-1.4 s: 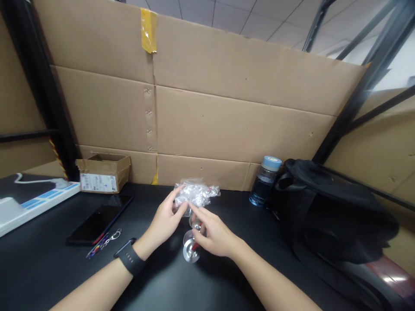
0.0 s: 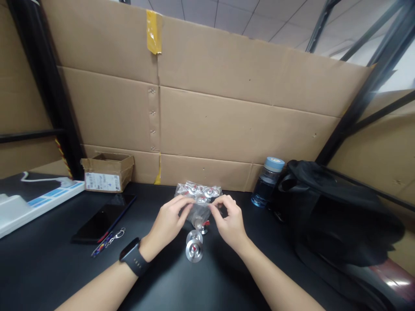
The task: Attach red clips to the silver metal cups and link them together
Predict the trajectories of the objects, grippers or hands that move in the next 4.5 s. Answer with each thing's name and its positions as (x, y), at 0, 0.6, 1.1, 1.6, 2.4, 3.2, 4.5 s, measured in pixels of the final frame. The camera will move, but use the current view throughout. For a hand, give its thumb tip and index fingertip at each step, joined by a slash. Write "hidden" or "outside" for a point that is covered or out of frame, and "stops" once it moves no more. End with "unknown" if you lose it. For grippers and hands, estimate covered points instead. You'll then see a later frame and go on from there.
clear plastic bag: (200, 213) (203, 206) (201, 216) (202, 216) (203, 197) (200, 219) (197, 219)
left hand: (191, 205)/(197, 205) (188, 198)/(194, 193) (193, 208)/(194, 196) (194, 212)/(194, 194) (195, 208)/(196, 194) (198, 217)/(202, 210) (193, 208)/(191, 190)
right hand: (213, 205)/(214, 210) (210, 204)/(215, 203) (212, 207)/(216, 193) (210, 208)/(213, 192) (207, 213)/(213, 190) (205, 221)/(197, 218) (204, 219)/(202, 198)

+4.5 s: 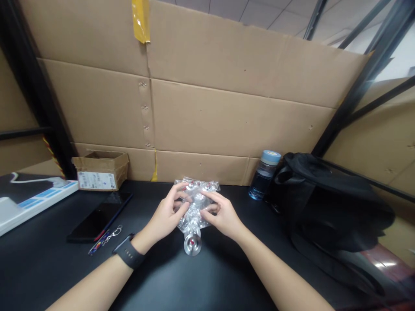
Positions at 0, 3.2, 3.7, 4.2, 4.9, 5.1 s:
clear plastic bag: (193, 213) (162, 189) stops
clear plastic bag: hidden (214, 188) (214, 188) (214, 188) (214, 193) (213, 198)
right hand: (201, 213)/(198, 193) (210, 201)/(207, 194) (214, 196)/(213, 193) (219, 197)/(219, 191) (221, 195)/(216, 191) (211, 198)/(210, 190)

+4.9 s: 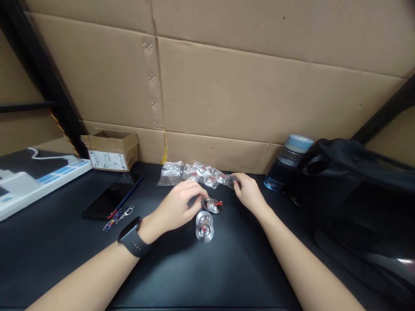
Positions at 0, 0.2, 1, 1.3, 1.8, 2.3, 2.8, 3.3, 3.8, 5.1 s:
clear plastic bag: (228, 181) (229, 186) (216, 204) (216, 198) (217, 188) (213, 197) (210, 201) (214, 186) (218, 186) (176, 168)
pair of silver cups with red loops: (229, 181) (228, 184) (216, 205) (217, 207) (224, 216) stops
left hand: (201, 197)/(208, 199) (206, 197)/(208, 183) (203, 205)/(210, 195) (205, 207)/(211, 201) (207, 191)/(207, 189) (207, 190)/(201, 186) (203, 192)/(205, 192) (205, 196)/(205, 172) (209, 203)/(219, 200) (177, 170)/(180, 170)
right hand: (236, 183)/(230, 178) (226, 186)/(224, 178) (218, 189)/(214, 195) (221, 186)/(215, 189) (226, 187)/(218, 184) (220, 191)/(229, 171) (218, 194)/(214, 188) (219, 195)/(218, 173) (221, 191)/(225, 172) (227, 188)/(222, 181)

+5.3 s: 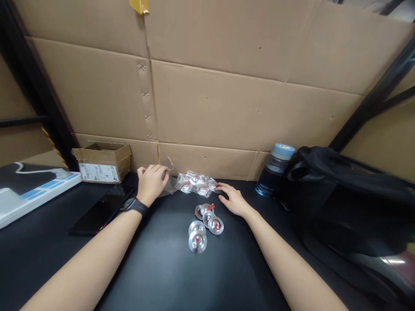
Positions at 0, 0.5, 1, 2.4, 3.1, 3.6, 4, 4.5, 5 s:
clear plastic bag: (211, 184) (211, 184) (211, 184) (223, 185) (211, 201) (207, 205) (208, 200) (212, 207) (211, 210)
pair of silver cups with red loops: (211, 185) (211, 185) (211, 185) (224, 185) (213, 202) (207, 207) (208, 203) (212, 209) (211, 212)
left hand: (167, 172)/(169, 173) (174, 197)/(175, 191) unknown
right hand: (221, 196)/(215, 190) (221, 197)/(216, 193) (221, 198)/(216, 193) (225, 186)/(223, 181) (207, 208)/(208, 193) (211, 198)/(212, 198) (218, 190)/(220, 194) (216, 191)/(219, 195) (213, 194)/(216, 196)

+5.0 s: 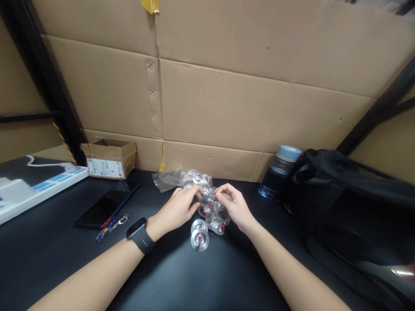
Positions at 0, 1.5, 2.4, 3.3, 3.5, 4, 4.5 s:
clear plastic bag: (213, 208) (212, 193) (207, 197) (208, 192) (208, 191) (203, 185) (178, 169)
left hand: (199, 203)/(204, 196) (204, 196)/(204, 187) (202, 199)/(209, 183) (204, 205)/(212, 199) (206, 205)/(211, 203) (200, 198)/(206, 197) (177, 175)/(182, 173)
right hand: (216, 193)/(219, 195) (225, 186)/(226, 188) (213, 199)/(214, 180) (212, 200)/(215, 177) (213, 200)/(213, 177) stops

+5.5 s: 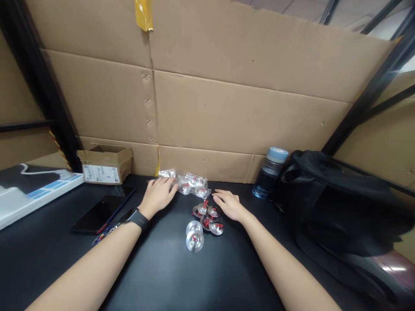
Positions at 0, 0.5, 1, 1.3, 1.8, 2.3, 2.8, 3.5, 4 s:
clear bag of silver cups: (202, 192) (202, 192) (202, 192) (213, 193) (214, 195) (220, 188) (216, 189) (204, 201) (203, 200)
left hand: (177, 185)/(176, 182) (178, 185)/(179, 182) (192, 204)/(199, 196) (187, 202)/(196, 192) (187, 202)/(193, 195) (187, 202)/(193, 196) (189, 195)/(193, 192) (198, 196)/(207, 193) (199, 211)/(206, 188)
right hand: (214, 197)/(211, 194) (206, 201)/(200, 200) (210, 196)/(203, 200) (215, 197)/(213, 193) (219, 199)/(210, 195) (224, 191)/(219, 187) (217, 189)/(215, 186) (209, 198)/(213, 195) (211, 193)/(217, 192)

